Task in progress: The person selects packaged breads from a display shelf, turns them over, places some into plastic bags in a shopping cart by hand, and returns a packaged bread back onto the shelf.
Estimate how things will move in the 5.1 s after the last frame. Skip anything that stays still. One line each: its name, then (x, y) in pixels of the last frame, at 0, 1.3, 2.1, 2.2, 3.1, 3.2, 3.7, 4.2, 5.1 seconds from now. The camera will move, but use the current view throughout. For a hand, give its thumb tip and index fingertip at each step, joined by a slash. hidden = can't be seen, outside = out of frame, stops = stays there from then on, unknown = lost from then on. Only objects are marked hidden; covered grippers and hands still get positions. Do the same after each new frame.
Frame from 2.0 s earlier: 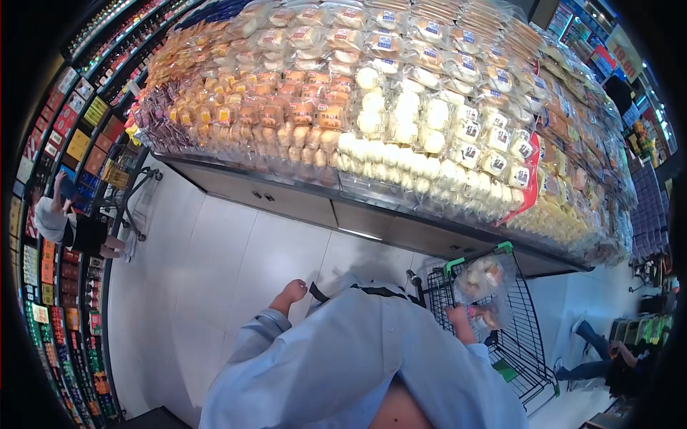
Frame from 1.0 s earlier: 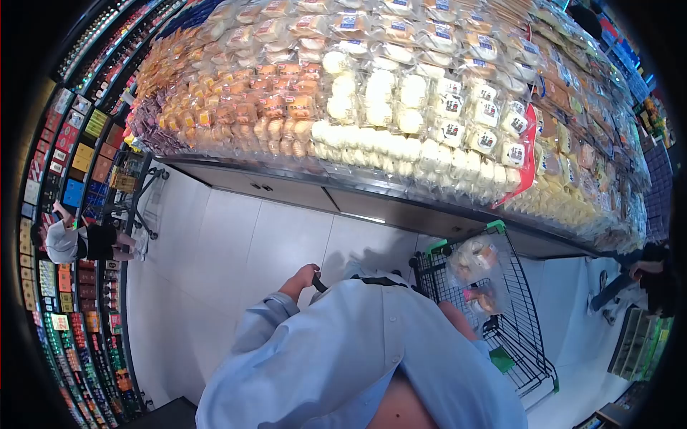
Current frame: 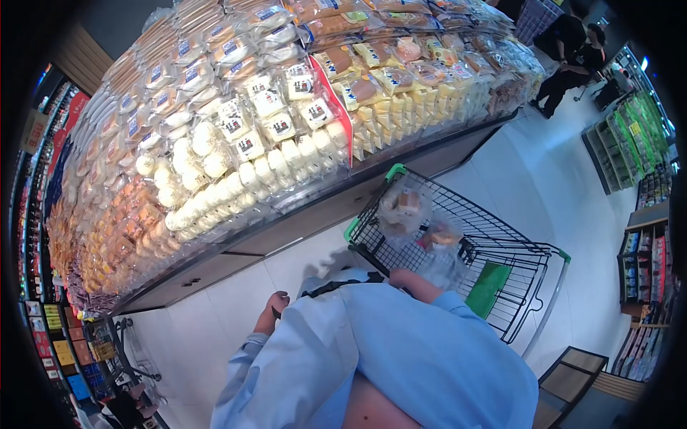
black wire shopping cart with green trim: (456, 255) (505, 230) (518, 216) (519, 215) (513, 226) stops
bunch of empty clear plastic bags: (442, 266) (442, 266) (442, 266) (442, 266) (496, 234) (491, 239) (503, 231) (477, 236) (500, 247)
left hand: (288, 298)/(287, 294) (350, 281)/(349, 278) (361, 261)/(357, 257) (377, 244)/(373, 242) (487, 208)/(484, 207) (487, 207)/(484, 206) (513, 217)/(503, 212) (509, 223)/(505, 225) (502, 205)/(498, 199)
right hand: (393, 282)/(393, 282) (457, 257)/(455, 257) (484, 236)/(482, 236) (485, 234)/(482, 234) (517, 232)/(518, 227) (516, 236)/(514, 235) (517, 230)/(512, 228) (485, 231)/(485, 232) (517, 247)/(519, 245)

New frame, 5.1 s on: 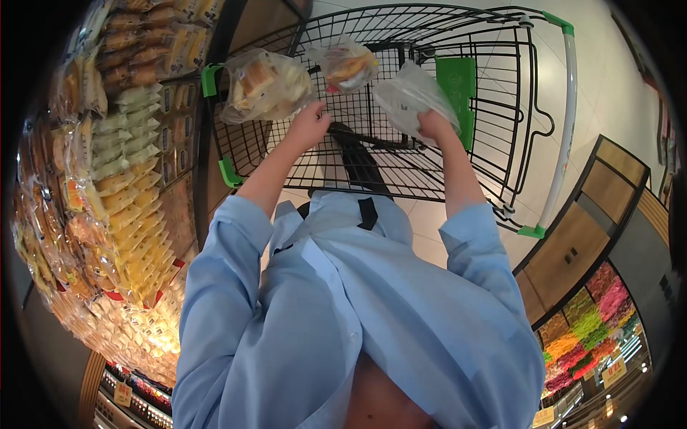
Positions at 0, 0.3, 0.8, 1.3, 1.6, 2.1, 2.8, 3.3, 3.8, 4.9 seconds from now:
large clear bag filled with breads: (264, 87) (264, 87) (264, 87) (264, 87) (264, 87) (273, 90) (370, 76) (408, 64) (397, 64) (397, 64)
bunch of empty clear plastic bags: (413, 102) (405, 119) (397, 136) (382, 128) (384, 134) (384, 134) (384, 134) (384, 134) (384, 134) hidden
single clear plastic bag: hidden hidden (350, 151) (299, 166) (277, 191) (238, 159) (311, 113) (367, 112) (260, 167) (165, 296)
left hand: (328, 117)/(322, 104) (339, 127)/(331, 114) (337, 134)/(337, 131) (269, 143)/(284, 134) (263, 191)/(267, 176) (240, 133)/(234, 118) (313, 77)/(318, 69) (373, 75)/(375, 72) (239, 148)/(244, 140) (159, 294)/(163, 299)
right hand: (420, 123)/(425, 111) (401, 133)/(408, 135) (410, 141)/(387, 131) (334, 146)/(332, 146) (249, 133)/(268, 126) (290, 87)/(298, 84) (430, 87)/(425, 85) (447, 87)/(444, 86) (317, 159)/(323, 146) (234, 169)/(237, 156)

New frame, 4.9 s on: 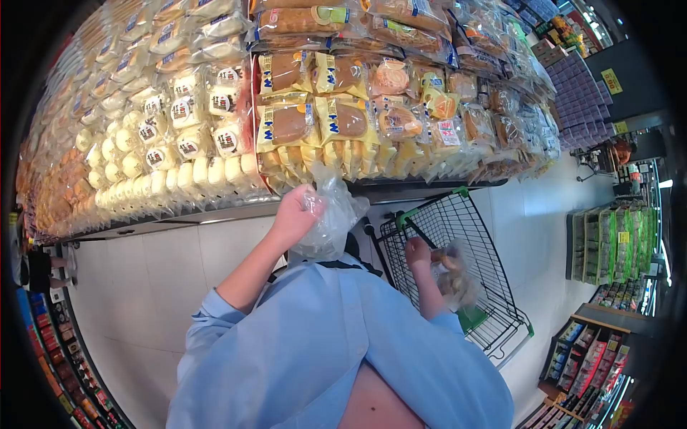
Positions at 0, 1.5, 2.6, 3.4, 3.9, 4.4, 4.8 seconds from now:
single clear plastic bag: (328, 214) (383, 220) (346, 225) (369, 216) (390, 225) (385, 218) (392, 214)
brown cake in yellow wrapper: (343, 118) (343, 118) (338, 111) (392, 224) (399, 237) (381, 210) (385, 215)
left hand: (325, 203)/(314, 207) (353, 216)/(342, 219) (317, 208)/(308, 214) (360, 191)/(363, 192) (397, 198)/(396, 190) (381, 211)/(382, 197) (369, 202)/(371, 189)
right hand: (408, 242)/(411, 239) (404, 230)/(408, 216) (342, 136)/(334, 94) (392, 232)/(378, 201) (399, 236)/(378, 220) (396, 196)/(381, 201) (407, 214)/(412, 208)

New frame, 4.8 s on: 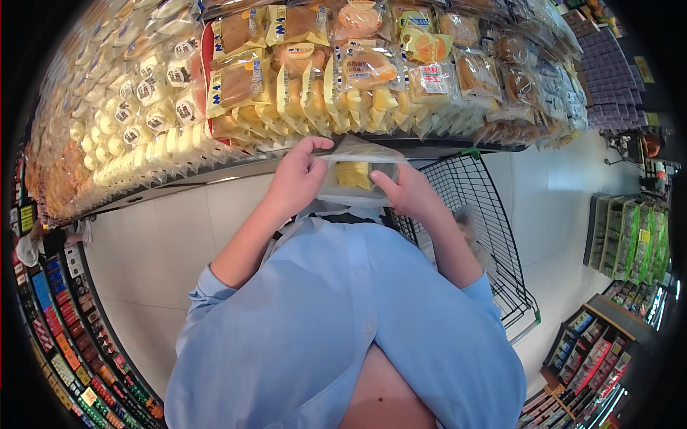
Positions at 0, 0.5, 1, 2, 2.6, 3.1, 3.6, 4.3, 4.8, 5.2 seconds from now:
single clear plastic bag: (356, 175) (331, 184) (274, 208) (321, 195) (384, 192) (454, 221) (473, 218) (433, 208) stops
brown cake in yellow wrapper: (354, 175) (315, 186) (245, 218) (310, 199) hidden hidden hidden hidden hidden hidden
brown cake in yellow wrapper: (236, 84) (236, 84) (228, 89) (359, 200) (372, 182) hidden hidden hidden hidden hidden
left hand: (324, 162)/(329, 146) (302, 159)/(300, 167) (249, 187)/(251, 197) (312, 160)/(316, 169) (370, 164)/(369, 170) (477, 197)/(473, 198) (467, 183)/(472, 173) (440, 179)/(439, 176) (435, 180)/(438, 176) (427, 198)/(430, 190)
right hand: (375, 175)/(390, 168) (360, 203)/(358, 175) (231, 109)/(211, 72) (349, 209)/(339, 186) (381, 188)/(384, 170) (465, 223)/(476, 214) (493, 234)/(482, 230) (437, 228)/(426, 226) (421, 224)/(416, 232) (419, 224)/(414, 234)

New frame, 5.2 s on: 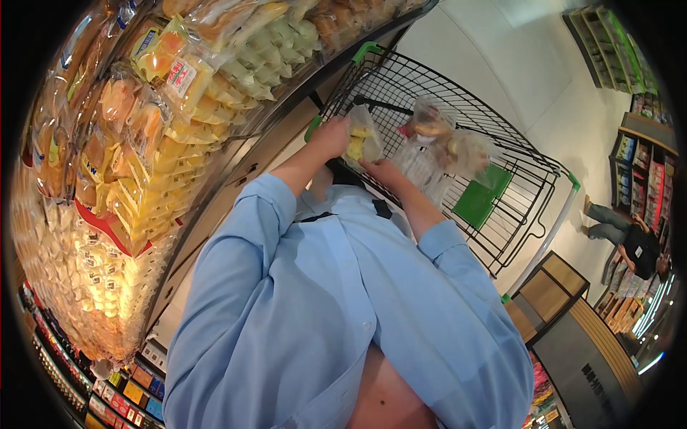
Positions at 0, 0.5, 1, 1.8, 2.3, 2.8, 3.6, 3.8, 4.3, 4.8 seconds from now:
single clear plastic bag: (362, 137) (357, 138) (348, 142) (217, 244) stops
long bread in clear pack with blue label and orange ends: hidden hidden hidden hidden hidden (31, 169) (77, 284) (109, 269) (100, 272) (111, 285)
left hand: (347, 135)/(346, 123) (339, 142)/(336, 140) (324, 151)/(324, 142) (76, 212)/(73, 194) (37, 186)/(42, 182) (38, 174)/(46, 171) (91, 275)/(92, 252) (118, 266)/(126, 248) (104, 272)/(108, 249) (109, 267)/(112, 239)
right hand: (363, 162)/(370, 173) (365, 165)/(367, 175) (365, 160)/(381, 171) (76, 200)/(82, 185) (34, 160)/(42, 126) unknown

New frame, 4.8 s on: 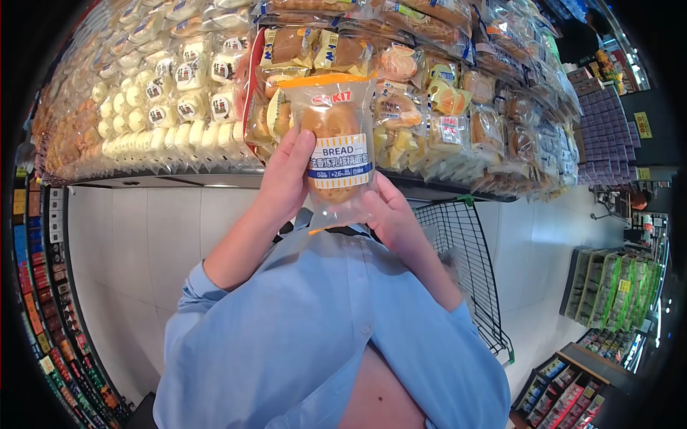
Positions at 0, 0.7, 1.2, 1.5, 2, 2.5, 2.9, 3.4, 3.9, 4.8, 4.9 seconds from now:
long bread in clear pack with blue label and orange ends: (337, 153) (338, 152) (332, 153) (322, 147) (387, 159) (459, 199) (476, 212) (476, 218) (384, 207) (293, 199) (310, 205)
left hand: (306, 130)/(327, 122) (296, 141)/(335, 139) (295, 143)/(333, 140) unknown
right hand: (362, 194)/(349, 170) (361, 187)/(350, 166) (354, 196)/(346, 167) (357, 197)/(350, 171) (384, 195)/(390, 154) (475, 197)/(434, 169) (482, 206)/(474, 181) (489, 200)/(467, 181) (409, 190)/(387, 169) (303, 240)/(333, 200) (311, 245)/(341, 202)

